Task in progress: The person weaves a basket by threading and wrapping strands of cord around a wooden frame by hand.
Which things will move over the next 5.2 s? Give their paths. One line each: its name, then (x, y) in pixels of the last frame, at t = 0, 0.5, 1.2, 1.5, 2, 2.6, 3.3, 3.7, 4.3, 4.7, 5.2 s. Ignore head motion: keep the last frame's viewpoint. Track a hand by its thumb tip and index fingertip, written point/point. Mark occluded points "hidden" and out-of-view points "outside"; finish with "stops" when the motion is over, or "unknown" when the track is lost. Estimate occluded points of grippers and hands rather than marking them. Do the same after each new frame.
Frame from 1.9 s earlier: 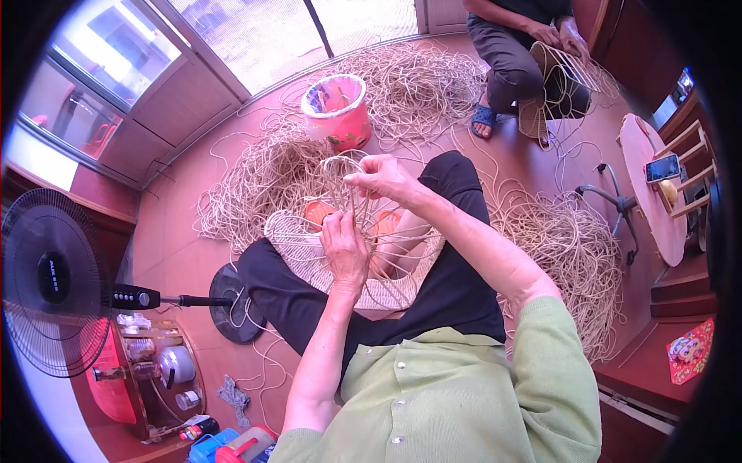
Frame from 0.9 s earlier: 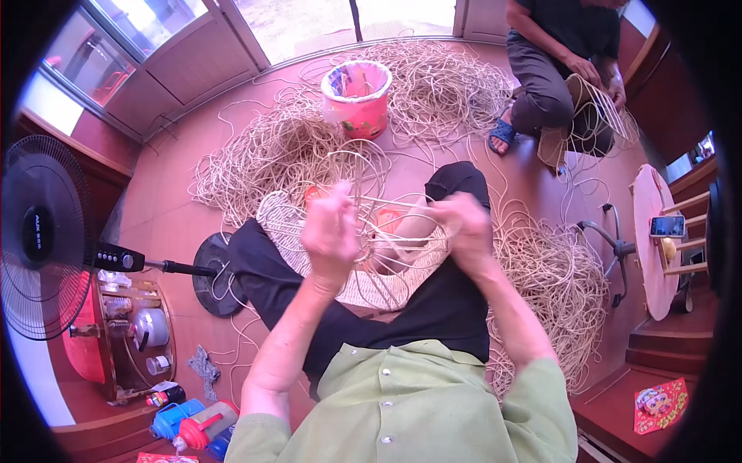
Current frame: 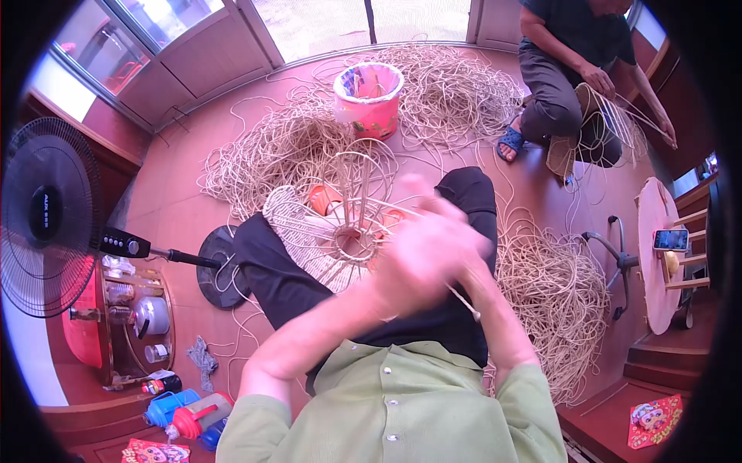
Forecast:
partly woven basket frame: (348, 240) (360, 241) (363, 247) (360, 249) (354, 244) (359, 232) (376, 238) (363, 236) (375, 238) (381, 243) (374, 246)
beige weaving cord strand: (458, 297) (502, 263) (471, 283) (462, 293) (387, 214) (373, 155) (381, 216) (382, 243) (462, 152) (459, 199) (445, 189)
left hand: (458, 263)/(471, 249) (343, 237)/(338, 214) (356, 228)/(358, 217) (354, 227)/(356, 219) (338, 222)/(333, 214) (357, 193)/(355, 189) (362, 202)/(363, 195) (356, 208)/(357, 195) (386, 201)/(389, 195) (381, 214)/(389, 205) (365, 226)/(372, 213)
right hand: (406, 223)/(406, 207) (641, 290)/(648, 282) (402, 283)/(397, 271) (384, 287)/(381, 281) (433, 214)/(437, 210) (369, 160)/(380, 158) (374, 206)/(378, 222) (398, 267)/(411, 287) (435, 218)/(450, 154) (399, 209)/(400, 201) (401, 230)/(392, 244)

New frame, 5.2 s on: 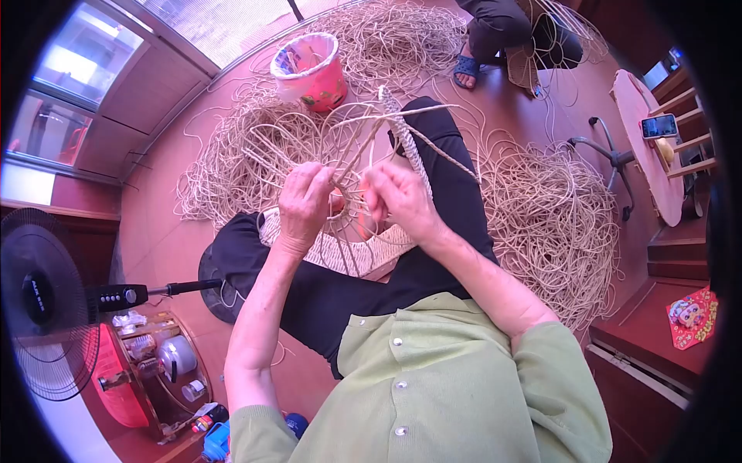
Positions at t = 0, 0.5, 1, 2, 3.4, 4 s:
partly woven basket frame: (345, 205) (345, 203) (336, 173) (320, 188) (335, 194) (336, 188)
beige weaving cord strand: (400, 122) (419, 162) (419, 194) (388, 98) (336, 127) (353, 146)
left hand: (333, 188)/(334, 172) (334, 201)/(336, 181) (307, 178)/(300, 168) (308, 178)/(301, 171) (316, 183)/(311, 153) (323, 162)/(311, 145)
right hand: (369, 178)/(364, 197) (354, 240)/(362, 250) (633, 168)/(572, 218) (467, 53)/(468, 52) (327, 159)/(331, 166) (354, 188)/(352, 202)

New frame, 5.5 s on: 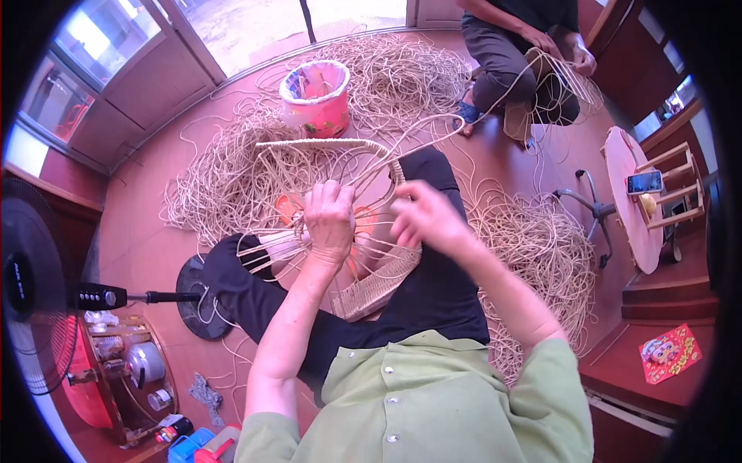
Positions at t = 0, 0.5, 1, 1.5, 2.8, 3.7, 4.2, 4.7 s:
partly woven basket frame: (336, 228) (341, 230) (340, 230) (340, 230) (340, 234) (343, 233) (321, 225) (308, 213)
beige weaving cord strand: (412, 133) (380, 174) (452, 249) (480, 267) (478, 303) (391, 256) (375, 214) (447, 185)
left hand: (349, 196)/(351, 191) (346, 214)/(351, 201) (472, 298)/(481, 289) (387, 217)/(397, 202) (349, 227)/(352, 204) (335, 228)/(341, 213) (302, 218)/(298, 212) (305, 208)/(301, 196)
right hand: (401, 197)/(398, 185) (369, 208)/(367, 220) (446, 230)/(436, 215) (444, 221)/(433, 210) (604, 256)/(610, 254) (405, 273)/(409, 277) (423, 217)/(425, 218) (583, 171)/(588, 183)

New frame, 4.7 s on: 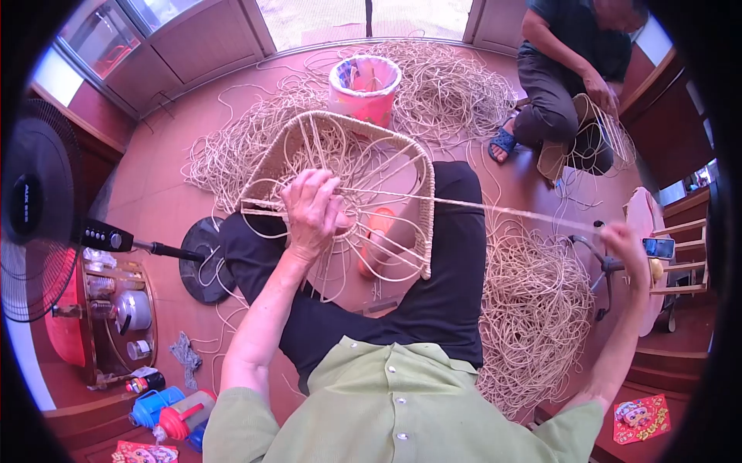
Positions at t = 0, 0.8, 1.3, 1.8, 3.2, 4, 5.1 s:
beige weaving cord strand: (475, 206) (382, 145) (386, 196) (405, 161) (234, 173) (419, 228) (441, 227)
left hand: (339, 197)/(339, 184) (350, 182)/(354, 174) (343, 201)/(346, 189) (374, 187)/(378, 183) (107, 162)/(116, 163) (497, 277)/(514, 264) (348, 204)/(359, 187)
right hand: (604, 224)/(606, 236) (366, 159)/(360, 169) (377, 235)/(371, 237) (430, 151)/(423, 150) (433, 201)/(421, 212) (445, 218)/(439, 210) (416, 266)/(437, 225)

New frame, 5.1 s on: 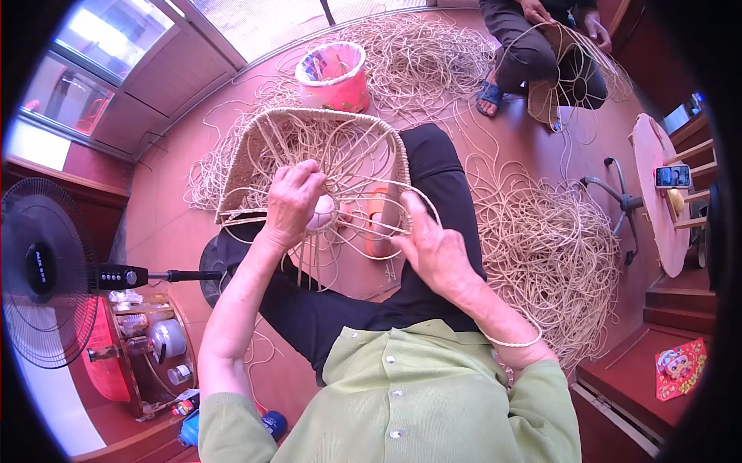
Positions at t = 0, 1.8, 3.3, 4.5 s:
partly woven basket frame: (317, 197) (329, 187) (335, 188) (328, 188)
beige weaving cord strand: (417, 194) outside (463, 118) (429, 245)
left hand: (319, 193)/(324, 174) (330, 162)/(329, 157) (361, 165)/(359, 161) (387, 184)/(392, 176)
right hand: (400, 240)/(411, 194) outside (567, 89)/(549, 87) (442, 322)/(445, 309)

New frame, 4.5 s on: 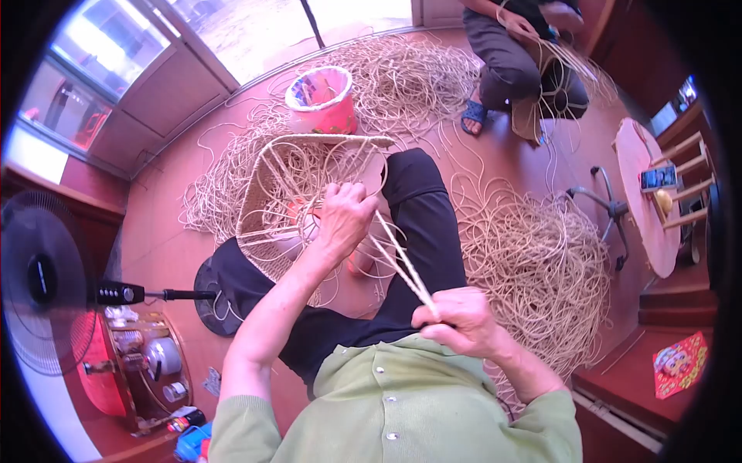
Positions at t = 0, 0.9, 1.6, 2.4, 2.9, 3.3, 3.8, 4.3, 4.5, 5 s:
partly woven basket frame: (315, 212) (320, 214) (320, 216) (317, 214) (327, 244) (325, 240) (329, 236) (330, 239) (329, 238) (333, 230)
beige weaving cord strand: (403, 264) (411, 187) (432, 196) (347, 180) (430, 243) (486, 175) (377, 163) (338, 196) (338, 200) (338, 179)
left hand: (369, 208)/(373, 200) (326, 212)/(331, 189) (349, 219)/(355, 211) (328, 206)/(330, 192) (313, 226)/(312, 217) (322, 213)/(318, 201) (326, 205)/(325, 201) (328, 207)/(329, 200) (325, 210)/(324, 201) (343, 201)/(337, 195)
right hand: (417, 335)/(421, 323) (443, 241)/(444, 208) (408, 229)/(406, 223) (355, 169)/(355, 164) (492, 275)/(498, 281) (586, 154)/(586, 166) (395, 25)/(405, 22) (338, 179)/(329, 184) (334, 186)/(333, 194) (346, 173)/(337, 187)

